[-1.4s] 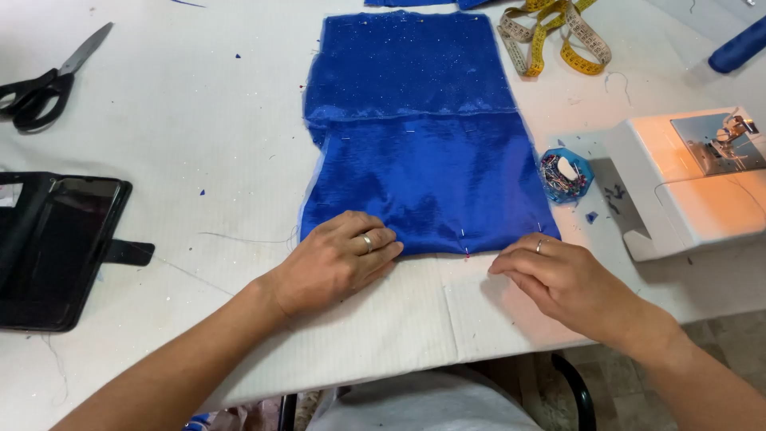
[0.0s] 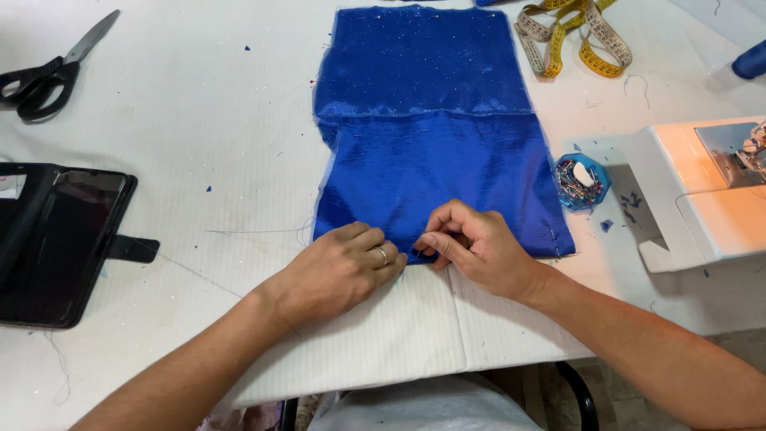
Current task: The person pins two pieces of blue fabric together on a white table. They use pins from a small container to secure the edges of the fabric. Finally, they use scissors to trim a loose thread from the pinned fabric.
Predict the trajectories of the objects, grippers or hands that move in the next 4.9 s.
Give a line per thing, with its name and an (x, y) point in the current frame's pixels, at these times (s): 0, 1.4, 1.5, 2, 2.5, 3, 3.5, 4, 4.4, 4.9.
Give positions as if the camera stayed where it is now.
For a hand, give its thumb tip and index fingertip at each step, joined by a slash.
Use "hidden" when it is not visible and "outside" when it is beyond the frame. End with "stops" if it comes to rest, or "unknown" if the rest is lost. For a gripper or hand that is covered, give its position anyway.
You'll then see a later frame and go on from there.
green-headed sewing pin: (418, 248) hidden hidden hidden (423, 265) (420, 263) (419, 252) stops
left hand: (394, 266)/(388, 267) (419, 256)/(405, 258) (422, 253)/(407, 256) (420, 249)/(406, 254) (420, 246)/(404, 249) (420, 244)/(405, 251) (406, 262)/(413, 253) (379, 271)/(406, 257) (352, 260)/(378, 245) (355, 262)/(369, 238)
right hand: (421, 237)/(424, 235) (429, 235)/(428, 233) (429, 233)/(429, 232) (430, 236)/(427, 234) (426, 269)/(431, 256) (420, 272)/(424, 259) (440, 269)/(435, 258) (607, 194)/(602, 206) (590, 182)/(591, 189) (633, 156)/(608, 157)

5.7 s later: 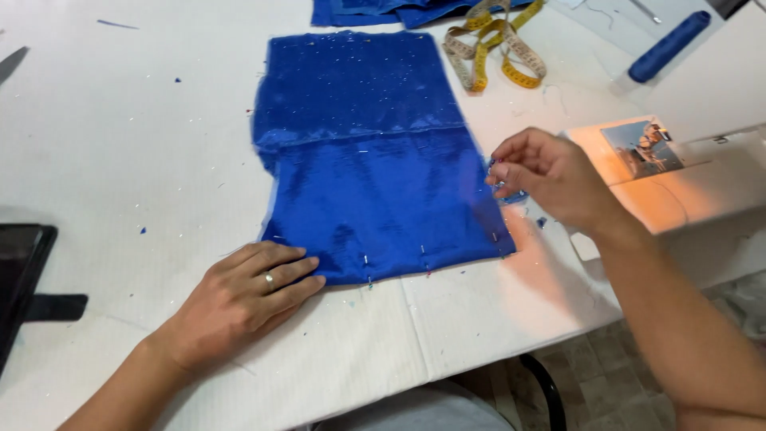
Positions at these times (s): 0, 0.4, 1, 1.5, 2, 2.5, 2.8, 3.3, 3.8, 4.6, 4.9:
pink-headed sewing pin: (493, 168) (512, 157) (427, 214) (409, 252) (406, 253) stops
left hand: (308, 296)/(324, 277) (309, 295)/(327, 276) (397, 264)/(388, 221) (407, 249)/(392, 249) (402, 250)/(388, 252) (398, 247)/(385, 253) (397, 247)/(382, 253) (398, 257)/(395, 257) (390, 258)/(400, 247) (396, 258)/(406, 255) (400, 257)/(404, 258)
right hand: (498, 169)/(497, 161) (515, 166)/(514, 149) (444, 200)/(440, 203) (415, 252)/(415, 254) (418, 252)/(415, 255) (418, 250)/(416, 252) (418, 251)/(416, 252) (411, 251)/(411, 249) (408, 248)/(406, 248) (405, 253)/(408, 248) (405, 259)/(414, 256)

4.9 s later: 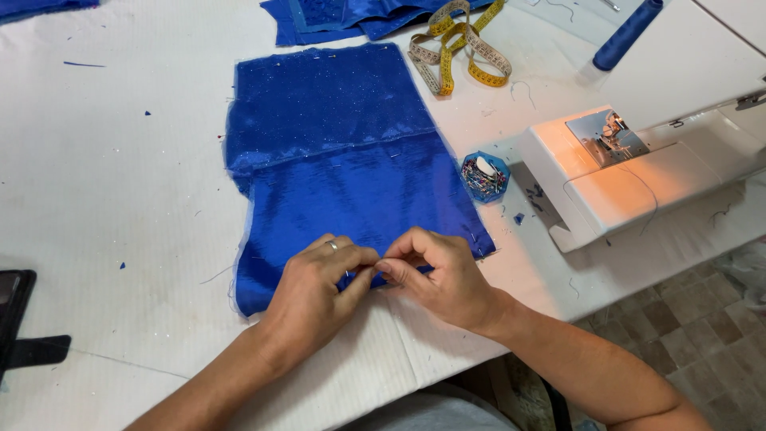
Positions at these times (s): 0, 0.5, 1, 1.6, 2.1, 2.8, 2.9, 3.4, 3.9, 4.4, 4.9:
pink-headed sewing pin: (377, 263) (378, 265) (383, 255) hidden hidden (413, 238) (402, 249) (320, 279) (307, 290) (304, 291) (302, 284)
left hand: (375, 266)/(379, 267) (370, 264)/(382, 262) (377, 275)/(383, 255) (379, 271)/(388, 266) (373, 267)/(388, 269) (305, 298)/(316, 289) (295, 311)/(301, 301) (299, 306)/(298, 305) (296, 309)/(294, 308) (298, 309)/(292, 306) (297, 298)/(291, 299)
right hand: (380, 268)/(389, 264) (383, 267)/(393, 265) (392, 244)/(396, 253) (382, 258)/(391, 264) (383, 264)/(396, 268) (424, 226)/(427, 222) (407, 239)/(411, 232) (318, 277)/(319, 270) (308, 285)/(312, 278) (305, 286)/(308, 280) (303, 283)/(301, 281)

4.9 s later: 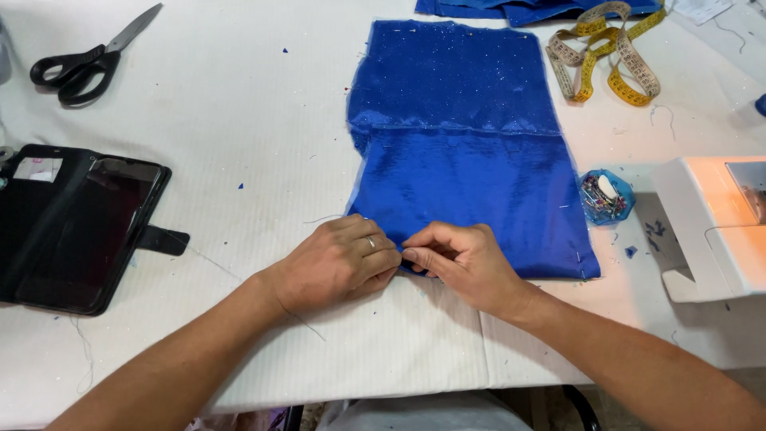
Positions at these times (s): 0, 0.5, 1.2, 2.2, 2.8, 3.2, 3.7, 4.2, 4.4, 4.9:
pink-headed sewing pin: (401, 253) (402, 272) stops
red-headed sewing pin: hidden hidden hidden hidden hidden (609, 183) (618, 180) (491, 219) (387, 249) (377, 254)
left hand: (398, 265)/(390, 264) (398, 261)/(390, 260) (399, 262)/(398, 259) (398, 273)/(407, 260) (402, 267)/(404, 260) (383, 269)/(403, 252) (369, 270)/(383, 255) (366, 275)/(377, 260) (367, 272)/(381, 262) (361, 273)/(369, 265)
right hand: (406, 252)/(402, 250) (406, 275)/(407, 264) (399, 291)/(402, 282) (627, 200)/(612, 204) (609, 198)/(608, 200) (620, 189)/(621, 183) (625, 181)/(622, 160) (502, 226)/(497, 210) (397, 248)/(386, 243) (384, 249)/(385, 247)

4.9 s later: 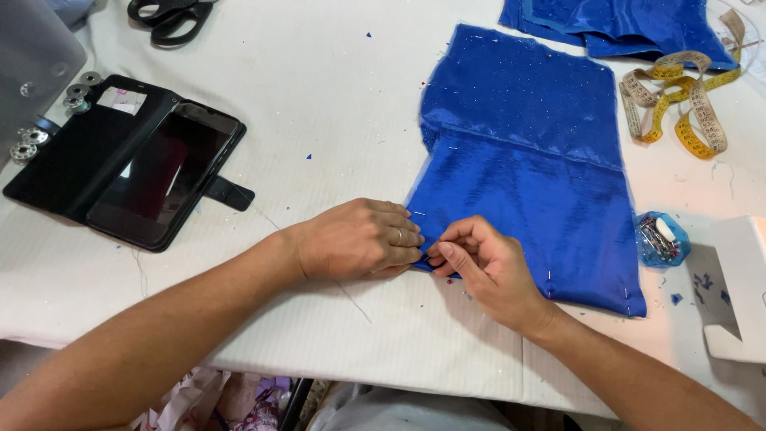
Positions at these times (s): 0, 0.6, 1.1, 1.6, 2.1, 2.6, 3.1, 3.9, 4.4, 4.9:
red-headed sewing pin: (432, 249) (426, 254) (429, 261) (425, 267) (421, 263) hidden hidden (426, 266) stops
left hand: (414, 264)/(422, 258) (418, 263)/(423, 257) (420, 255)/(423, 250) (422, 255)/(424, 251) (421, 253)/(424, 249) (423, 248)/(430, 233) (424, 240)/(437, 228) (406, 266)/(425, 249) (407, 268)/(425, 254) (416, 268)/(428, 256)
right hand: (442, 246)/(441, 244) (434, 253)/(433, 249) (432, 268)/(435, 260) (418, 286)/(421, 276) (422, 271)/(426, 260) (431, 258)/(438, 242) (432, 252)/(438, 238) (700, 231)/(670, 230) (650, 238)/(650, 240) (694, 240)/(677, 233)

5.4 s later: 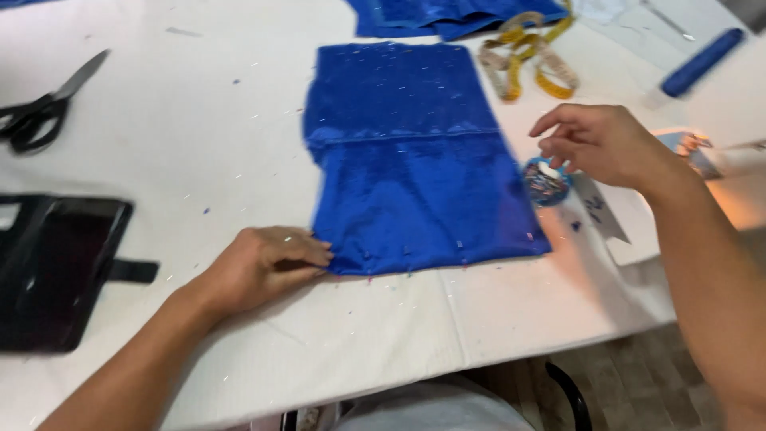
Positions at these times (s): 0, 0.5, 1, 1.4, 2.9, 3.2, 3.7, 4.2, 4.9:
green-headed sewing pin: (451, 206) (325, 253) (316, 259) (312, 260) (306, 283) (307, 283) (308, 283) (308, 283) hidden
left hand: (324, 276)/(330, 260) (315, 271)/(326, 266) (313, 270)/(319, 268) (312, 267)/(316, 267) (314, 260)/(321, 259) (313, 265)/(321, 265) (319, 276)/(326, 274) (296, 280)/(306, 285) (319, 272)/(333, 248)
right hand: (545, 146)/(535, 142) (343, 235)/(340, 231) (336, 246)/(334, 242) (334, 258)/(332, 255) (321, 290)/(316, 285) (325, 288)/(323, 259) (339, 243)/(334, 240) (346, 242)/(335, 239) (345, 261)/(337, 262)

